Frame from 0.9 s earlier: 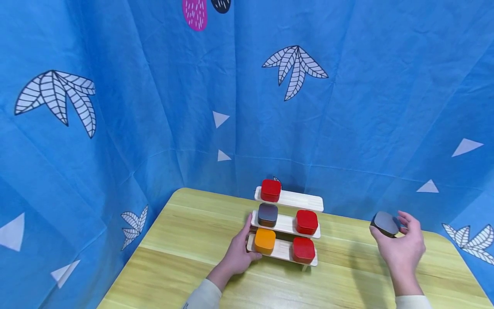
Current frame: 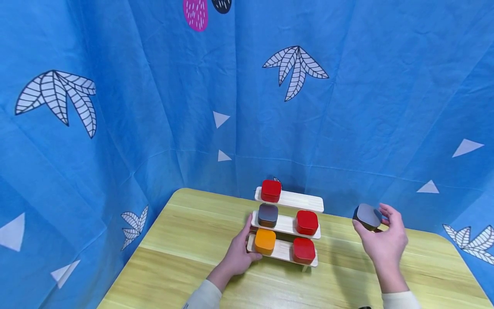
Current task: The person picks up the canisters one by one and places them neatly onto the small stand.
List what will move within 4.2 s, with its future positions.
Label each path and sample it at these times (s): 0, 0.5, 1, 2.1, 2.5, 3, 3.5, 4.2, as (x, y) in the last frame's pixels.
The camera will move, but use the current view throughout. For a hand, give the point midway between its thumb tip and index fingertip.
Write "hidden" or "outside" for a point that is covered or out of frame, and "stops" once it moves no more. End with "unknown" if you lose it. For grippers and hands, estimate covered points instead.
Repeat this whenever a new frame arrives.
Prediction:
dark gray canister: (367, 217) (358, 213) (349, 210) (330, 204) (326, 202) (320, 200) (315, 199) (314, 197)
right hand: (368, 211) (359, 209) (349, 205) (330, 200) (326, 198) (319, 197) (314, 195) (312, 194)

